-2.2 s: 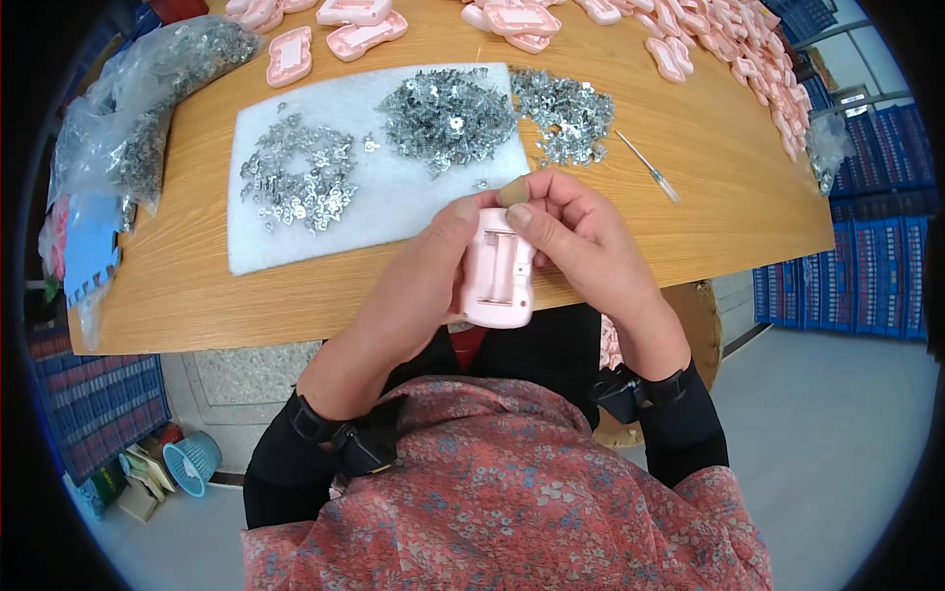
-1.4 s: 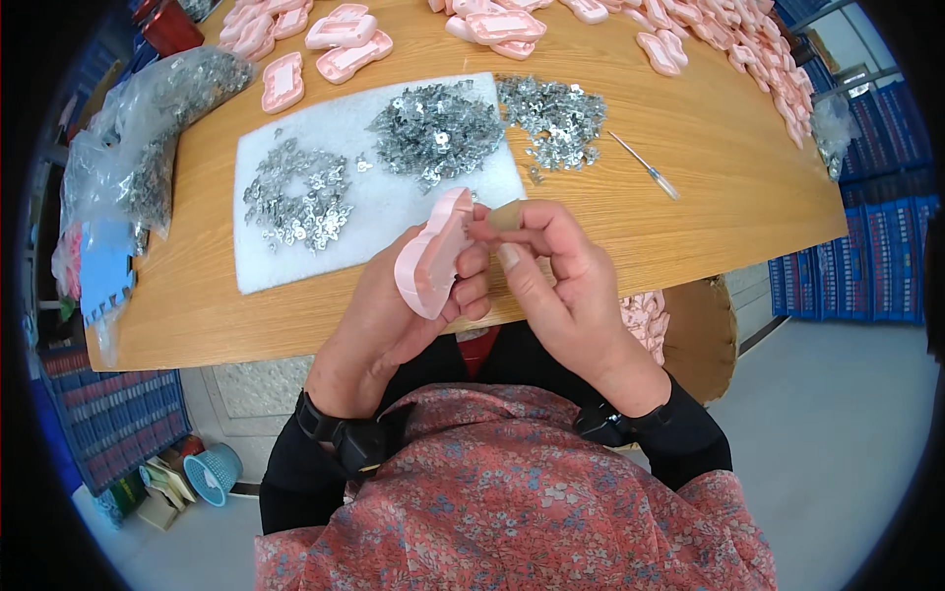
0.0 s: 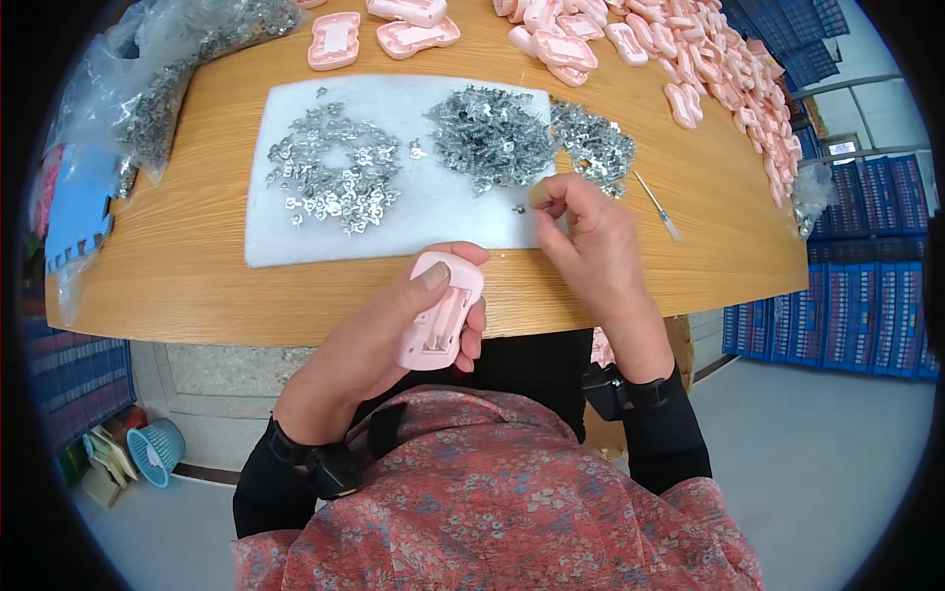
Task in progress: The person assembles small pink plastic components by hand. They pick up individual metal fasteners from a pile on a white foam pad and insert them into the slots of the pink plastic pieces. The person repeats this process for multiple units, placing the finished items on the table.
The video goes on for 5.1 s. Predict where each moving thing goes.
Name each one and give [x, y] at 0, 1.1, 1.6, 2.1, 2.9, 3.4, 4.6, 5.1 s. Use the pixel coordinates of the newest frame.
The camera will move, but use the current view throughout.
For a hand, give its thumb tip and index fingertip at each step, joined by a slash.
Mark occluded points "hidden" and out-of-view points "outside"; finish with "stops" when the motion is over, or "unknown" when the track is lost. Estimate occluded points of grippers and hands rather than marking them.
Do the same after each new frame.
pink plastic battery housing: [440, 312] [469, 257] [473, 273] [489, 280] [513, 293] [520, 292] [472, 248] [483, 256]
small metal battery contact: [520, 208] [515, 258] [509, 251] [510, 253] hidden hidden hidden hidden
left hand: [435, 260]/[483, 258] [509, 244]/[498, 197] [441, 204]/[509, 230] [469, 212]/[525, 251] [500, 220]/[544, 239] [522, 274]/[527, 233] [480, 205]/[532, 222] [493, 216]/[532, 230]
right hand: [542, 218]/[544, 197] [526, 260]/[529, 235] [523, 252]/[523, 215] [524, 253]/[528, 226] [548, 242]/[535, 217] [546, 249]/[537, 220] [559, 241]/[565, 210] [552, 238]/[565, 205]

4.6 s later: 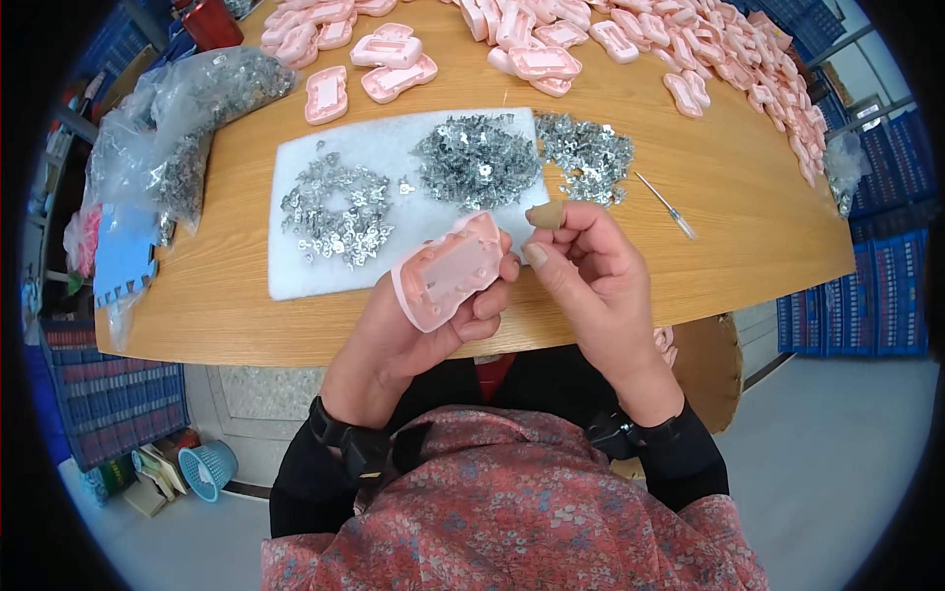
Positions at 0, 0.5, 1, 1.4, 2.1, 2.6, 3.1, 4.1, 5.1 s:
pink plastic battery housing: [447, 270] [460, 276] [499, 278] [504, 283] [448, 281] [460, 289] [452, 290] [491, 258] [518, 252]
left hand: [449, 231]/[504, 240] [464, 239]/[507, 247] [485, 252]/[488, 228] [493, 265]/[493, 230] [468, 241]/[497, 237] [485, 245]/[518, 254] [466, 249]/[508, 257] [454, 223]/[505, 199] [481, 217]/[520, 194]
right hand: [531, 255]/[536, 223] [526, 253]/[536, 219] [521, 278]/[531, 231] [522, 283]/[534, 236] [523, 277]/[532, 234] [502, 264]/[501, 239] [504, 263]/[497, 243] [495, 324]/[494, 303] [527, 312]/[537, 290]

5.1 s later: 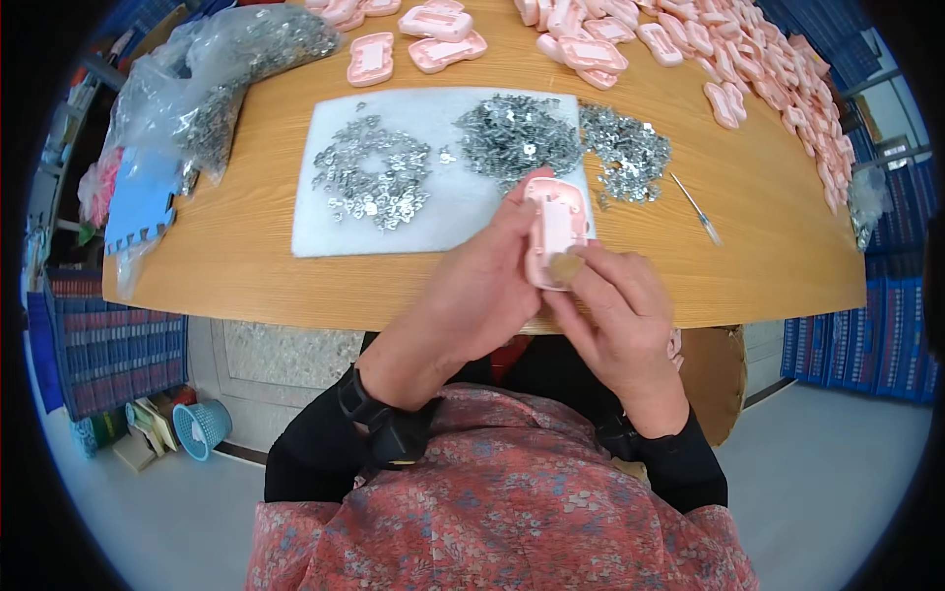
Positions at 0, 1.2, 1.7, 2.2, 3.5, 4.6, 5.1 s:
pink plastic battery housing: [555, 233] [312, 228] [375, 249] [378, 243] [448, 181] [493, 253] [495, 253]
small metal battery contact: hidden hidden [472, 168] [473, 175] [487, 190] [507, 215] [505, 221]
left hand: [522, 194]/[561, 177] [279, 210]/[322, 171] [338, 205]/[405, 176] [345, 195]/[412, 177] [477, 203]/[480, 159] [468, 185]/[532, 209] [475, 186]/[533, 210]
right hand: [556, 295]/[571, 273] [464, 162]/[451, 150] [491, 171]/[477, 160] [489, 178]/[479, 155] [499, 189]/[504, 168] [513, 212]/[532, 190] [529, 225]/[529, 212]

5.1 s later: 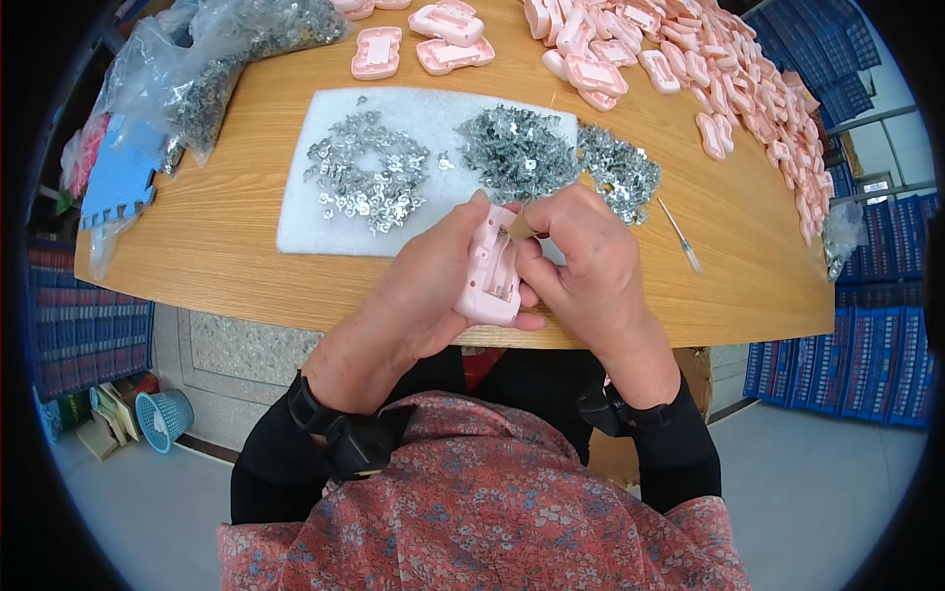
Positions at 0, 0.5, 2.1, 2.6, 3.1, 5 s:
pink plastic battery housing: [490, 264] [507, 280] [478, 278] [487, 288] [483, 277] hidden
small metal battery contact: [506, 235] [522, 249] hidden hidden hidden hidden
left hand: [477, 195]/[532, 226] [498, 206]/[551, 226] [494, 235]/[540, 253] [508, 247]/[534, 265] [497, 231]/[557, 235] [472, 274]/[476, 265]
right hand: [529, 241]/[533, 228] [542, 229]/[532, 211] [552, 255]/[554, 240] [538, 278]/[548, 259] [578, 255]/[582, 234] [672, 250]/[677, 233]

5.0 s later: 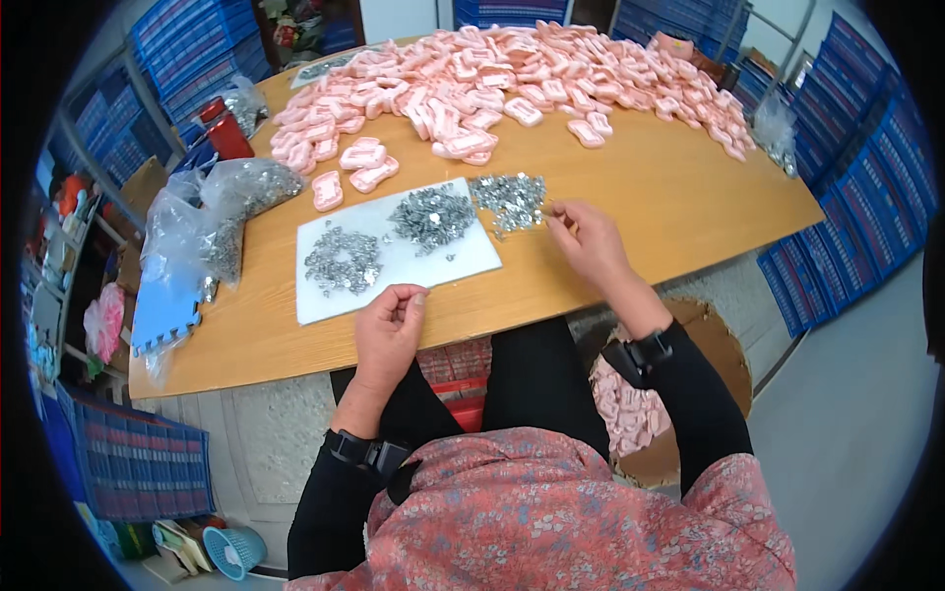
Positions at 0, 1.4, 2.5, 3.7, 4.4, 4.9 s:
pink plastic battery housing: hidden [431, 284] [472, 265] [435, 291] [433, 289] [453, 272]
small metal battery contact: hidden hidden [495, 236] [495, 236] [488, 234] [476, 249]
left hand: [420, 299]/[422, 294] [394, 287]/[406, 288] [481, 249]/[479, 246] [403, 251]/[465, 268] [438, 265]/[463, 266] [465, 247]/[476, 243]
right hand: [556, 223]/[556, 211] [438, 307]/[425, 294] [507, 299]/[486, 287] [504, 243]/[506, 230] [501, 236]/[497, 223] [484, 254]/[484, 230]

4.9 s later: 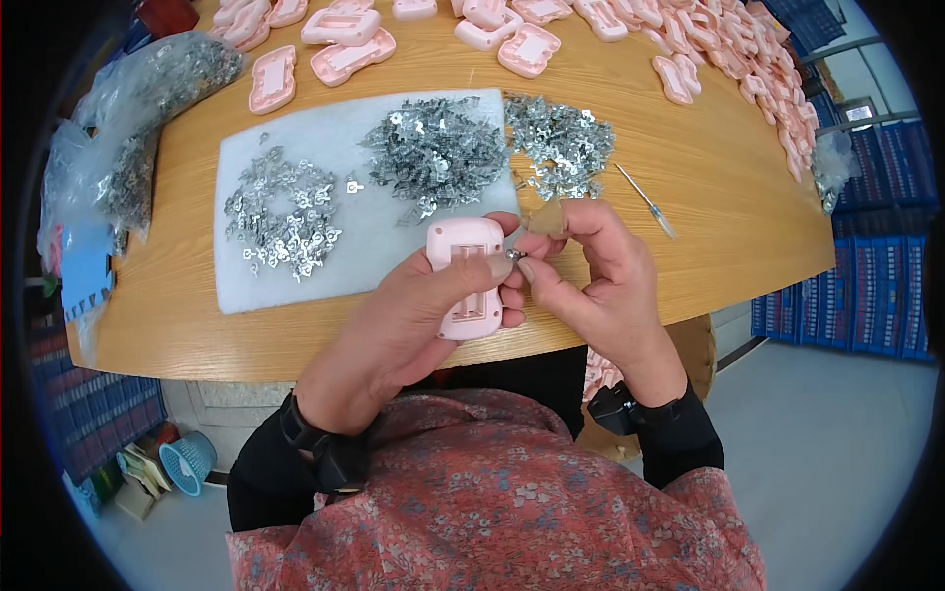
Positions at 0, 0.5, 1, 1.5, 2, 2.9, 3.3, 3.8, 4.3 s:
pink plastic battery housing: [465, 278] [456, 257] [471, 249] [448, 279] [458, 281] [462, 286] [465, 290] [493, 292] [492, 282]
small metal battery contact: [514, 254] [510, 247] [504, 258] [475, 257] [460, 245] [462, 253] [466, 258] hidden hidden
left hand: [499, 253]/[510, 222] [490, 244]/[495, 196] [502, 272]/[502, 207] [398, 194]/[495, 219] [420, 202]/[493, 222] [432, 202]/[496, 239] [438, 208]/[505, 249] [449, 221]/[473, 207] [474, 263]/[484, 219]
right hand: [524, 266]/[537, 227] [522, 253]/[530, 222] [524, 262]/[521, 224] [496, 256]/[515, 219] [482, 257]/[485, 235] [475, 251]/[468, 226] [481, 250]/[473, 235] [504, 235]/[487, 210] [504, 252]/[503, 210]

